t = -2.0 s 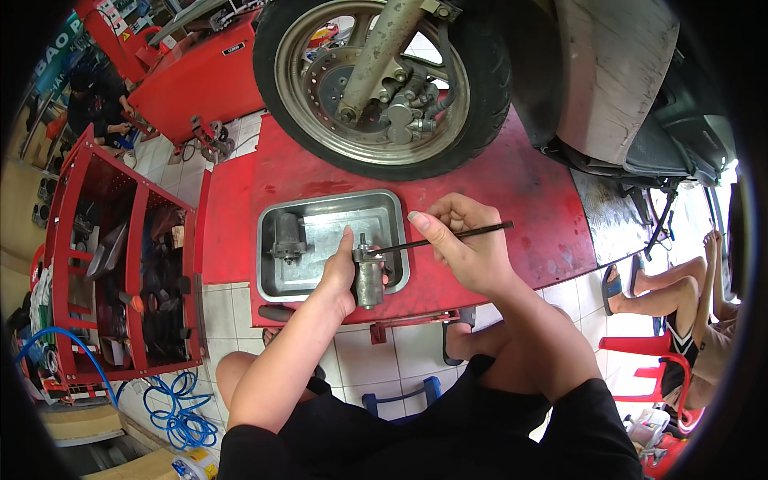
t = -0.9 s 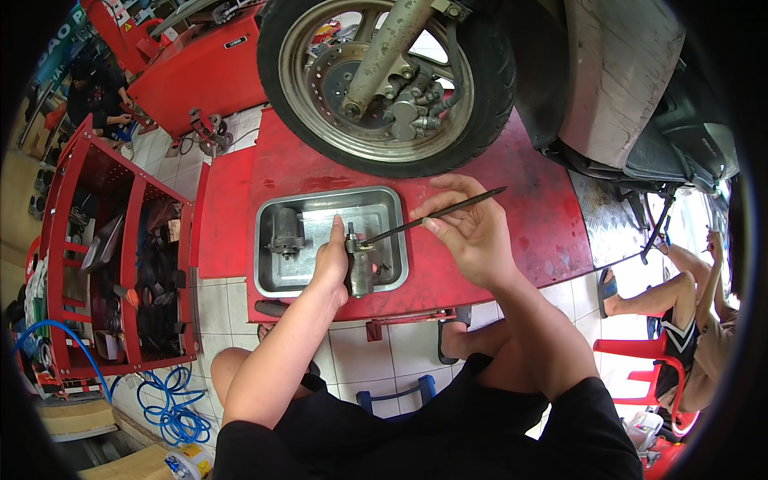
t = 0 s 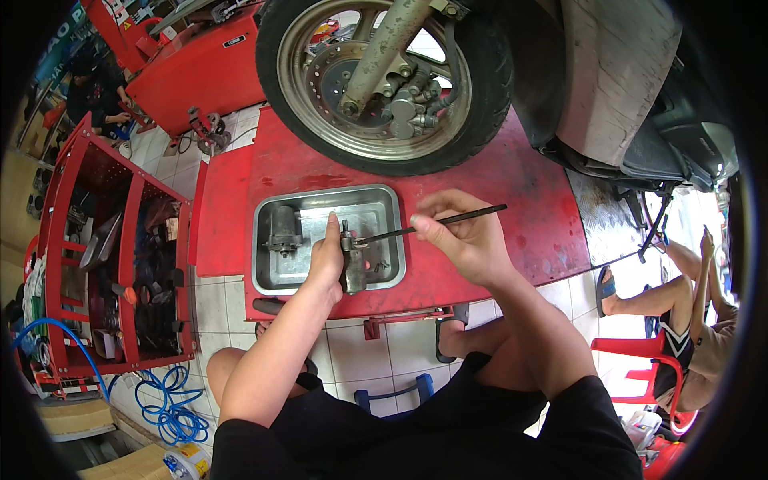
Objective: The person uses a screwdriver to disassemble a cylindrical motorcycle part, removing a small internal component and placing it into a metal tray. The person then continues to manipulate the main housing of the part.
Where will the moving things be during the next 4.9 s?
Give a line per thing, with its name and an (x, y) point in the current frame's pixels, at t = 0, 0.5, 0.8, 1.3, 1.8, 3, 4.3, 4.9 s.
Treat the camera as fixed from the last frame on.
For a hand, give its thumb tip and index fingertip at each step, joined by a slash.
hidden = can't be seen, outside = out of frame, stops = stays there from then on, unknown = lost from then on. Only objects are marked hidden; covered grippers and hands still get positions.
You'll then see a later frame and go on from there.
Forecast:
thin black screwdriver shaft: (432, 224) (432, 227) (434, 231) (437, 229) (414, 246) (380, 292) (374, 337) (382, 321)
cylindrical metal motor housing: (354, 270) (353, 271) (353, 272) (353, 270) (341, 273) (301, 301) (289, 313) (293, 307)
cast metal motor end cap: (352, 241) (351, 241) (351, 242) (352, 241) (340, 243) (290, 274) (292, 287) (297, 280)
left hand: (331, 212)/(357, 234) (330, 213)/(357, 235) (330, 214)/(357, 236) (333, 213)/(357, 237) (319, 214)/(342, 236) (253, 246)/(302, 253) (267, 256)/(296, 266) (268, 248)/(299, 260)
right hand: (419, 224)/(422, 210) (414, 237)/(419, 225) (413, 234)/(418, 225) (420, 238)/(420, 229) (404, 254)/(399, 250) (393, 284)/(385, 305) (384, 362)/(381, 348) (377, 329)/(358, 325)

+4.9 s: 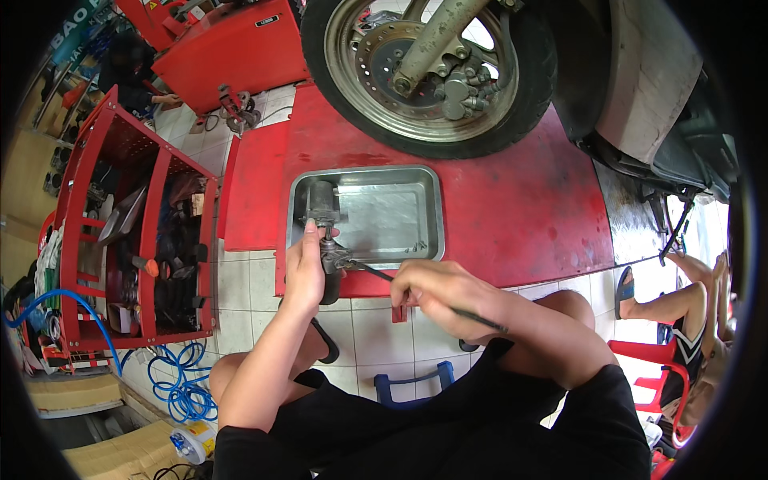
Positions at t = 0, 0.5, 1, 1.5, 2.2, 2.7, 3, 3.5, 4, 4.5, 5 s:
thin black screwdriver shaft: (427, 298) (425, 300) (448, 245) (458, 229) (460, 240) (458, 238) (457, 241) (457, 248) (469, 258) (477, 258) (434, 253)
cylindrical metal motor housing: (329, 283) (330, 282) (357, 270) (365, 266) (366, 266) (364, 266) (363, 265) (363, 268) (371, 266) (381, 259) (347, 265)
cast metal motor end cap: (335, 256) (338, 254) (356, 240) (364, 235) (364, 235) (362, 234) (361, 234) (362, 237) (374, 236) (385, 229) (342, 232)
left hand: (308, 220)/(337, 236) (317, 216)/(346, 241) (337, 209)/(367, 230) (345, 207)/(377, 230) (346, 206)/(377, 227) (343, 207)/(373, 227) (343, 208)/(373, 227) (343, 209)/(373, 229) (358, 201)/(378, 224) (371, 195)/(389, 218) (318, 204)/(351, 221)
right hand: (422, 305)/(403, 300) (407, 300)/(404, 289) (417, 247)/(418, 224) (427, 236)/(431, 217) (422, 236)/(430, 228) (421, 238)/(429, 227) (425, 243)/(423, 226) (419, 245)/(419, 241) (437, 254)/(436, 248) (450, 250)/(452, 245) (419, 255)/(416, 250)

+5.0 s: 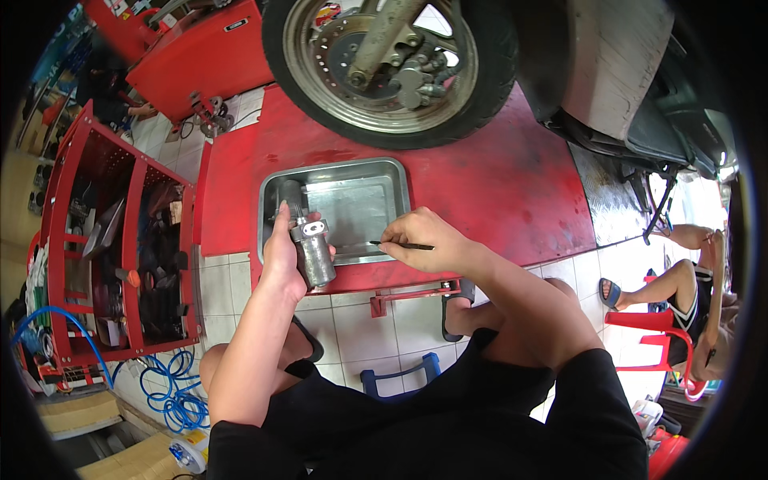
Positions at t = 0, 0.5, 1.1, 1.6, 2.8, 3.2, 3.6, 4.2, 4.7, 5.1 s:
thin black screwdriver shaft: (403, 245) (432, 230) (436, 226) (360, 233) (424, 258) (417, 222) (413, 202) (359, 262) (365, 286) (317, 283)
cylindrical metal motor housing: (317, 262) (295, 274) (299, 272) (317, 287) (350, 277) (323, 266) (290, 248) (317, 268) (331, 285) (301, 287)
cast metal motor end cap: (310, 229) (284, 244) (289, 242) (318, 256) (373, 228) (392, 191) (376, 205) stops
motor armature with shaft: hidden hidden hidden hidden (363, 262) (330, 254) (291, 234) (316, 268) (332, 284) hidden
left hand: (283, 203)/(318, 218) (258, 217)/(295, 228) (263, 216)/(299, 225) (277, 207)/(334, 224) (372, 309)/(364, 276) (350, 289)/(340, 259) (319, 261)/(304, 236) (334, 290)/(319, 240) (340, 302)/(332, 254) (324, 302)/(312, 255)
right hand: (387, 248)/(385, 243) (413, 229)/(417, 226) (409, 224)/(414, 230) (335, 287)/(344, 220) (379, 248)/(376, 227) (390, 214)/(402, 190) (384, 224)/(388, 193) (327, 271)/(346, 266) (335, 287)/(360, 291) (321, 288)/(341, 288)

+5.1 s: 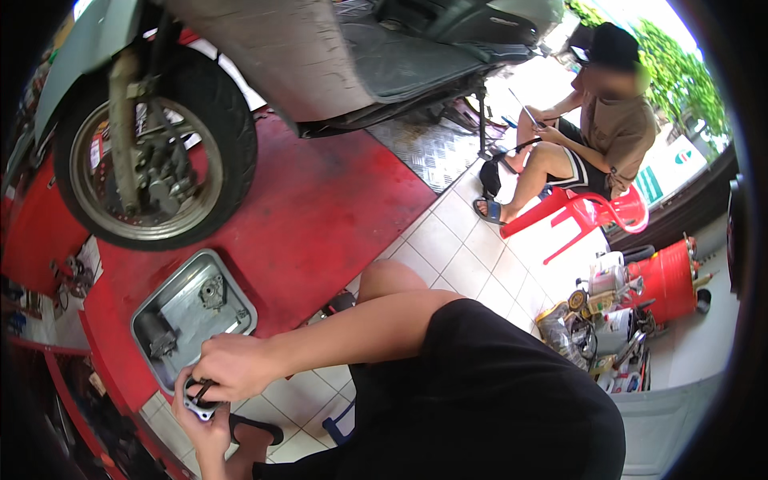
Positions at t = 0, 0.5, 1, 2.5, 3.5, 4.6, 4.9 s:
thin black screwdriver shaft: (202, 391) (205, 382) (215, 401) (268, 394) (232, 319) (225, 334) (225, 334)
cylindrical metal motor housing: (200, 397) (200, 390) (199, 401) (238, 405) (149, 391) (207, 404) (212, 406)
motor armature with shaft: hidden hidden hidden (226, 415) (139, 403) (204, 410) (208, 411)
left hand: (225, 399)/(191, 368) (229, 391)/(198, 363) (226, 395)/(194, 371) (247, 410)/(222, 380) (166, 383)/(140, 368) (208, 402)/(187, 386) (215, 402)/(196, 390)
right hand: (205, 394)/(222, 383) (202, 390)/(225, 377) (201, 399)/(227, 390) (243, 395)/(267, 392) (222, 314)/(215, 309) (216, 403)/(233, 396) (222, 405)/(239, 398)

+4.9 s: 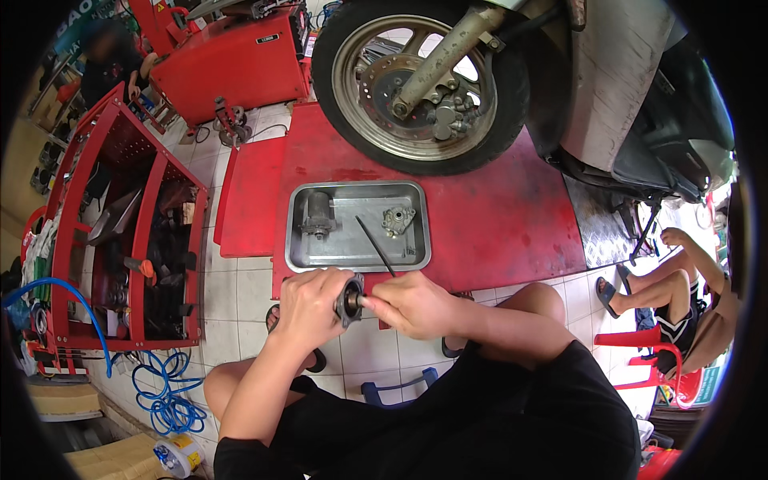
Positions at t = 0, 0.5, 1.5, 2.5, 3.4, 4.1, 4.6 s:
cylindrical metal motor housing: (346, 300) (252, 295) (276, 255) (376, 232) (393, 234) stops
motor armature with shaft: (358, 300) (408, 240) (381, 204) stops
left hand: (348, 299)/(348, 277) (279, 303)/(255, 274) (316, 250)/(297, 233) (378, 246)/(371, 222) (387, 242)/(370, 212) (384, 248)/(369, 217) (386, 246)/(375, 213)
right hand: (370, 304)/(385, 308) (444, 234)/(459, 256) (399, 195)/(409, 195) (447, 211)/(453, 204) (454, 231)/(456, 216) (452, 237)/(454, 218) (454, 238)/(456, 219)

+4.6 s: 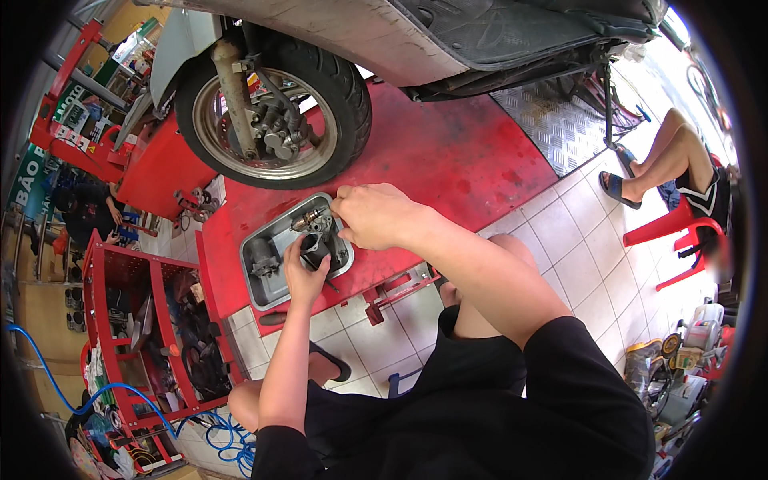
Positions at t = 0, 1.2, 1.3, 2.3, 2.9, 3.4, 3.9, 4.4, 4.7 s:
thin black screwdriver shaft: (331, 284) (331, 284) (331, 284) (331, 284) (301, 273) (271, 220) (294, 254) (304, 288) (305, 290)
dark gray complete starter motor: (263, 257) (264, 257) (255, 268) (261, 301) (252, 297) (254, 299) (248, 305) (265, 301) (267, 294)
left hand: (326, 258)/(303, 236) (273, 254)/(256, 258) (249, 257)/(252, 258) (250, 284)/(257, 283) (239, 280)/(247, 271) (241, 283)/(248, 267) (256, 298)/(239, 267) (283, 304)/(270, 282) (290, 302)/(278, 277)
right hand: (348, 234)/(347, 215) (341, 293)/(341, 290) (338, 287)/(333, 280) (347, 272)/(337, 260) (341, 277)/(316, 254) (305, 255)/(290, 235) (292, 268)/(304, 269) (284, 307)/(302, 295) (289, 323)/(311, 296)

